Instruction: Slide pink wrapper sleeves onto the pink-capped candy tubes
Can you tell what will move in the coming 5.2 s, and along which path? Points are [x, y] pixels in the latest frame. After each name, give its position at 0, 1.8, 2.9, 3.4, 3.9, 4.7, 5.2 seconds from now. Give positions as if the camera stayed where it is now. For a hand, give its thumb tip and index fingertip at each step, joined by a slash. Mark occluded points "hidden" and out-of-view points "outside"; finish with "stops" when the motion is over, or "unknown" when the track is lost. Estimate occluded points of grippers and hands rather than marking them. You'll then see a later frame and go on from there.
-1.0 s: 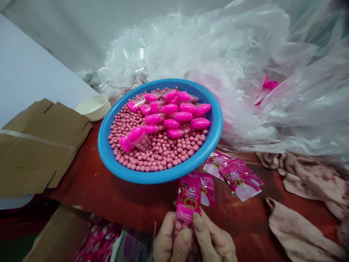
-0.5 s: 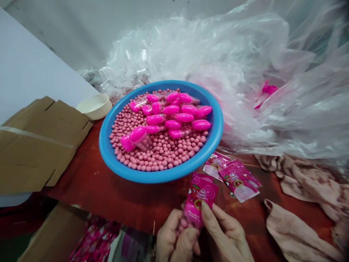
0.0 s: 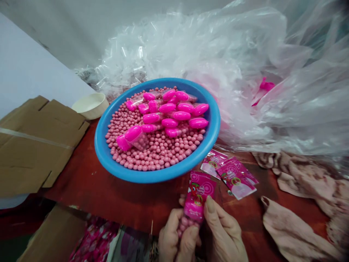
pink-capped candy tube: [190, 221] [195, 225] [217, 223] [233, 228] [226, 255] [227, 215] [217, 198]
pink printed wrapper sleeve: [198, 196] [185, 196] [176, 192] [181, 196] [171, 219] [183, 202] [193, 183]
left hand: [193, 220]/[195, 225] [173, 200]/[192, 207] [179, 190]/[178, 196] [185, 196]/[187, 202] [163, 227]/[171, 215] [178, 189]/[180, 192] [184, 172]/[175, 157]
right hand: [204, 198]/[194, 198] [190, 215]/[183, 222] [194, 214]/[200, 217] [201, 213]/[208, 212] [192, 236]/[196, 230] [202, 203]/[204, 191] [194, 187]/[202, 189]

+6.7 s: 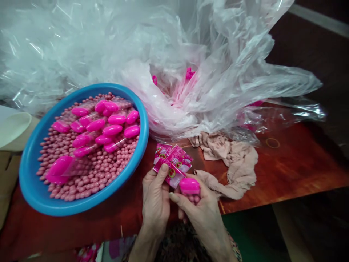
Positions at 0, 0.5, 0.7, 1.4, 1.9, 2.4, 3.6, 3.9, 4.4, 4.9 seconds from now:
pink-capped candy tube: [190, 192] [189, 191] [191, 193] [191, 198] [188, 195] [187, 197] [179, 191] [180, 194] [174, 184] [175, 181]
pink printed wrapper sleeve: [171, 172] [175, 169] [176, 170] [180, 172] [177, 173] [177, 172] [171, 170] [173, 173] [171, 162] [171, 162]
left hand: [169, 162]/[170, 164] [181, 174]/[176, 167] [189, 185]/[182, 172] [200, 196]/[193, 184] [191, 185]/[188, 180] [190, 189]/[194, 182] [169, 178]/[184, 186] [188, 185]/[194, 184] [175, 171]/[180, 172] unknown
right hand: [169, 190]/[177, 183] [170, 191]/[176, 184] [169, 196]/[180, 170] [178, 198]/[190, 161] [177, 197]/[195, 161] [184, 206]/[185, 181] [178, 201]/[176, 182] [180, 205]/[178, 179] [182, 189]/[172, 183] [181, 187]/[173, 179]

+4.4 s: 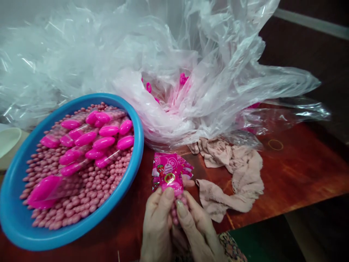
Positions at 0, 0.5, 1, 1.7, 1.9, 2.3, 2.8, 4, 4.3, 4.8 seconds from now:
pink-capped candy tube: [174, 200] [176, 195] [171, 197] [173, 213] [177, 217] [176, 214] [182, 225] [178, 213] [181, 212] [179, 206]
pink printed wrapper sleeve: [170, 174] [170, 174] [165, 175] [171, 184] [176, 185] [182, 186] [194, 194] [184, 186] [185, 186] [184, 179]
right hand: [183, 207]/[172, 198] [182, 202]/[174, 192] [177, 201]/[169, 194] [181, 215]/[172, 214] [191, 210]/[184, 196] [178, 209]/[174, 203] [179, 203]/[182, 213] [192, 198]/[184, 206] [178, 194]/[174, 202] [184, 192]/[180, 212]

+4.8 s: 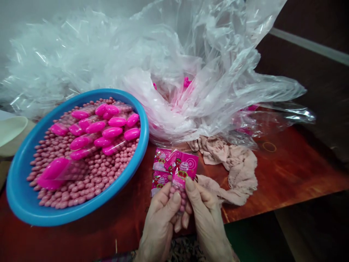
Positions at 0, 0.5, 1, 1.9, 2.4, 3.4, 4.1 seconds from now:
pink-capped candy tube: [179, 193] [180, 192] [180, 194] [183, 185] [185, 184] [178, 194] [184, 195]
pink printed wrapper sleeve: [185, 170] [185, 170] [188, 174] [185, 166] [176, 163] [165, 174] [179, 178]
left hand: [183, 190]/[184, 194] [178, 185]/[184, 194] [185, 195]/[187, 196] [185, 185]/[186, 184] [178, 183]/[181, 183] [181, 179]/[181, 183] [185, 184]/[186, 199]
right hand: [185, 180]/[180, 200] [183, 184]/[178, 191] [183, 189]/[176, 190] [182, 192]/[182, 179] [191, 192]/[181, 188] [183, 199]/[174, 187] [189, 193]/[182, 185]

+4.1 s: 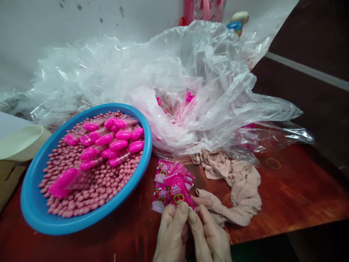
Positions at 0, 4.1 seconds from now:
left hand: [185, 200]/[186, 215] [192, 207]/[195, 188]
right hand: [189, 209]/[182, 200] [238, 202]/[234, 192]

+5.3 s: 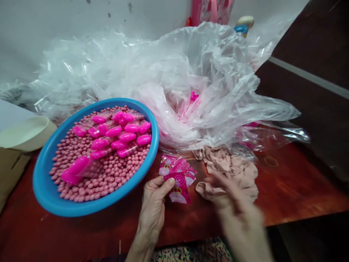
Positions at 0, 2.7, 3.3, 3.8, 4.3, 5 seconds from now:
pink printed wrapper sleeve: [178, 187] outside [150, 192] [174, 179] [184, 172] [185, 172]
pink-capped candy tube: [86, 166] [71, 163] [140, 189] [187, 207] [190, 199] [190, 195]
left hand: [174, 177]/[172, 176] outside [148, 185]/[146, 181] [171, 176]/[173, 178] [186, 175]/[188, 172] [187, 173]/[197, 169]
right hand: [200, 197]/[200, 180] [61, 168]/[67, 161] unknown

